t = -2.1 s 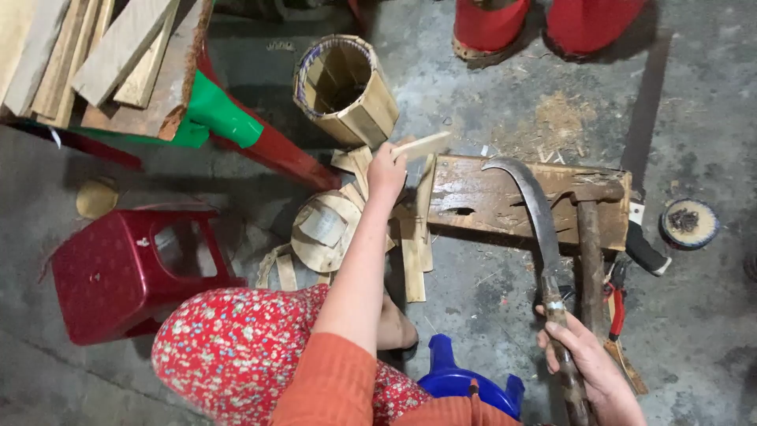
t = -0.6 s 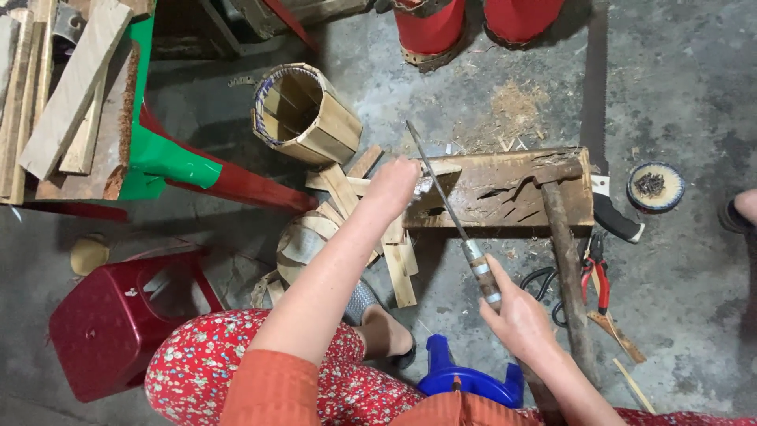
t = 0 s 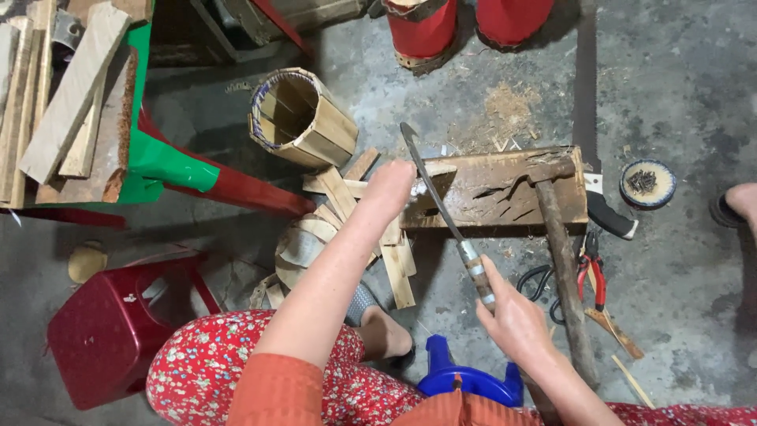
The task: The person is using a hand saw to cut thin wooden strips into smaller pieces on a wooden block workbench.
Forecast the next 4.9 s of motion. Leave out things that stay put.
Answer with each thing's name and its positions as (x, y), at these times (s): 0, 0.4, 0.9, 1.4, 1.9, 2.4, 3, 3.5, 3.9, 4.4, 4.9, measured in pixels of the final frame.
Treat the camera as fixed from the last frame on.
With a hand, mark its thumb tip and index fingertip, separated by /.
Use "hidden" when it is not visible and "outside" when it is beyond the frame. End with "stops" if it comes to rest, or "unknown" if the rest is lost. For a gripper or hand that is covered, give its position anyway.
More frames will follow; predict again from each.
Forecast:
curved billhook knife with wooden handle: (465, 248) (469, 246) (465, 246) (468, 244) (487, 243) (467, 244) (469, 244) (470, 240) (462, 244) (472, 239) (471, 236)
left hand: (397, 187)/(407, 187) (400, 184)/(409, 184) (395, 181)/(404, 185) (395, 177)/(405, 184) (397, 176)/(407, 183) (394, 178)/(406, 180) (392, 177)/(404, 182) stops
right hand: (479, 303)/(486, 254) (482, 300)/(488, 252) (480, 302)/(486, 253) (480, 300)/(483, 252) (489, 289)/(504, 249) (484, 299)/(487, 249) (483, 297)/(490, 250) (484, 294)/(490, 247) (477, 299)/(484, 250) (482, 293)/(491, 245) (484, 287)/(489, 241)

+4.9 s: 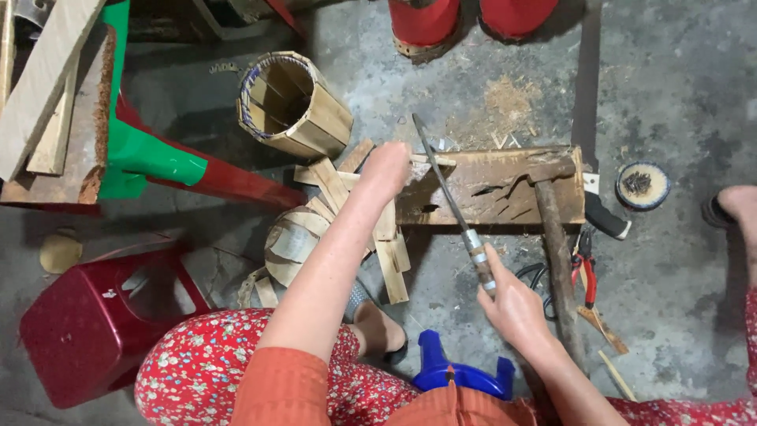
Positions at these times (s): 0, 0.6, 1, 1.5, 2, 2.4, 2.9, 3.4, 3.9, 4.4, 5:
curved billhook knife with wooden handle: (471, 238) (495, 236) (518, 232) (539, 233) (550, 229) (520, 236) (467, 251) stops
thin pale wooden strip: (426, 159) (448, 159) (458, 170) (461, 156) (447, 168) (439, 163) stops
left hand: (389, 168)/(404, 174) (433, 183)/(434, 161) (442, 201)/(439, 202) (462, 189)/(456, 159) (446, 149)/(437, 142) (437, 166)/(429, 155) (419, 167)/(416, 145) (416, 169)/(413, 146) (406, 175)/(414, 131) (424, 174)/(421, 166) (424, 178)/(421, 169)
right hand: (483, 289)/(488, 243) (502, 293)/(508, 247) (518, 289)/(529, 245) (533, 289)/(545, 243) (543, 288)/(557, 241) (515, 295)/(532, 250) (479, 307)/(488, 259) (477, 303)/(484, 254) (479, 304)/(486, 254) (485, 302)/(493, 254) (480, 306)/(488, 257)

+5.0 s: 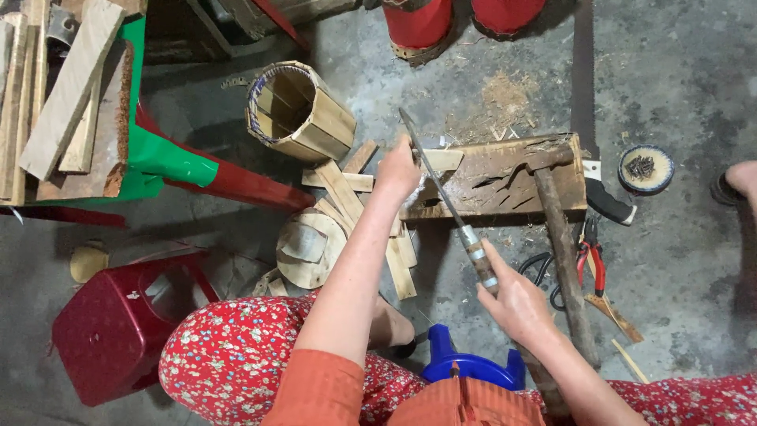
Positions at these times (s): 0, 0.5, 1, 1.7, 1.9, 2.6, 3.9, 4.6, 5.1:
curved billhook knife with wooden handle: (467, 234) (476, 231) (470, 232) (477, 227) (468, 230) (479, 224) (478, 225) (462, 229) (468, 227)

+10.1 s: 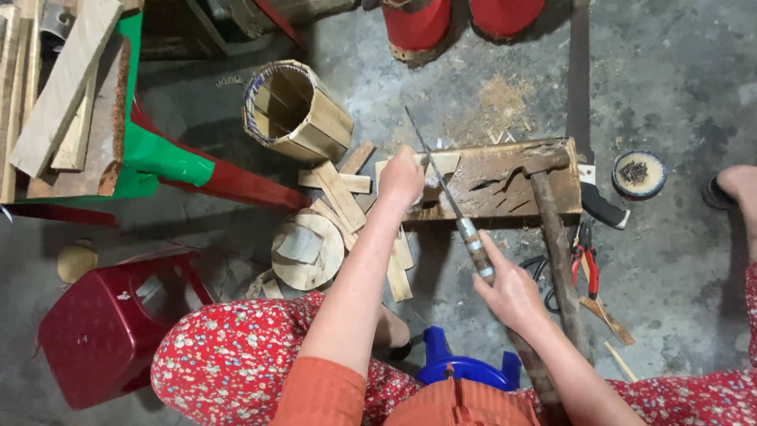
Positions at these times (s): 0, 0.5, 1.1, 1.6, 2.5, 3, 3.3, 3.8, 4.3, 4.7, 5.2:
curved billhook knife with wooden handle: (465, 226) (468, 224) (468, 225) (481, 224) (468, 224) (470, 223) (472, 223) (478, 221) stops
right hand: (472, 282)/(479, 234) (476, 279)/(481, 233) (473, 280)/(477, 232) (486, 276)/(494, 231) (477, 277)/(482, 229) (476, 276)/(483, 229) (475, 278)/(482, 230) (484, 274)/(491, 228) stops

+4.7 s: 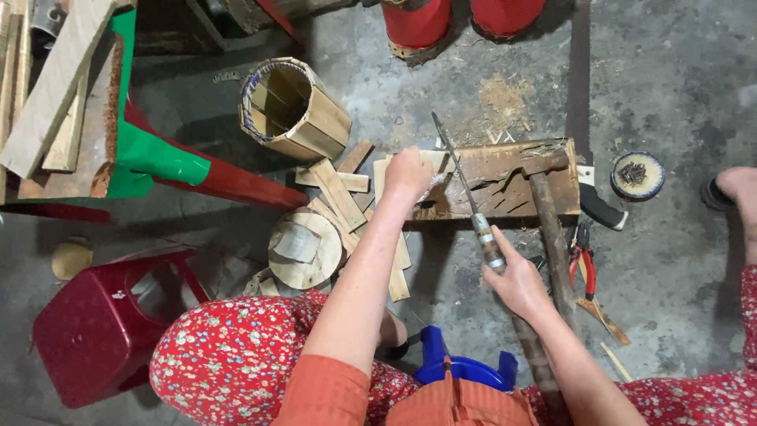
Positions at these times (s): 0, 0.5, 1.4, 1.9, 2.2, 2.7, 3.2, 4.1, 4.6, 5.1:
curved billhook knife with wooden handle: (479, 222) (480, 222) (475, 221) (472, 221) (477, 223) (478, 220) (471, 224) (513, 218) (501, 226) (512, 239)
thin pale wooden strip: (429, 160) (431, 160) (434, 159) (434, 160) (434, 160) (434, 162) (436, 161) (409, 140) (429, 173) (428, 165)
left hand: (425, 164)/(419, 168) (429, 165)/(423, 168) (431, 165)/(426, 168) (428, 168)/(423, 168) (426, 168)/(422, 171) (426, 167)/(422, 169) (426, 165)/(419, 166) (398, 180)/(406, 152) (411, 206)/(402, 183) (454, 193)/(421, 163)
right hand: (478, 272)/(488, 228) (480, 274)/(490, 228) (480, 276)/(489, 228) (480, 275)/(487, 227) (481, 277)/(488, 230) (483, 274)/(490, 226) (477, 278)/(484, 230) (512, 264)/(513, 234) (502, 267)/(505, 265) (511, 283)/(516, 284)

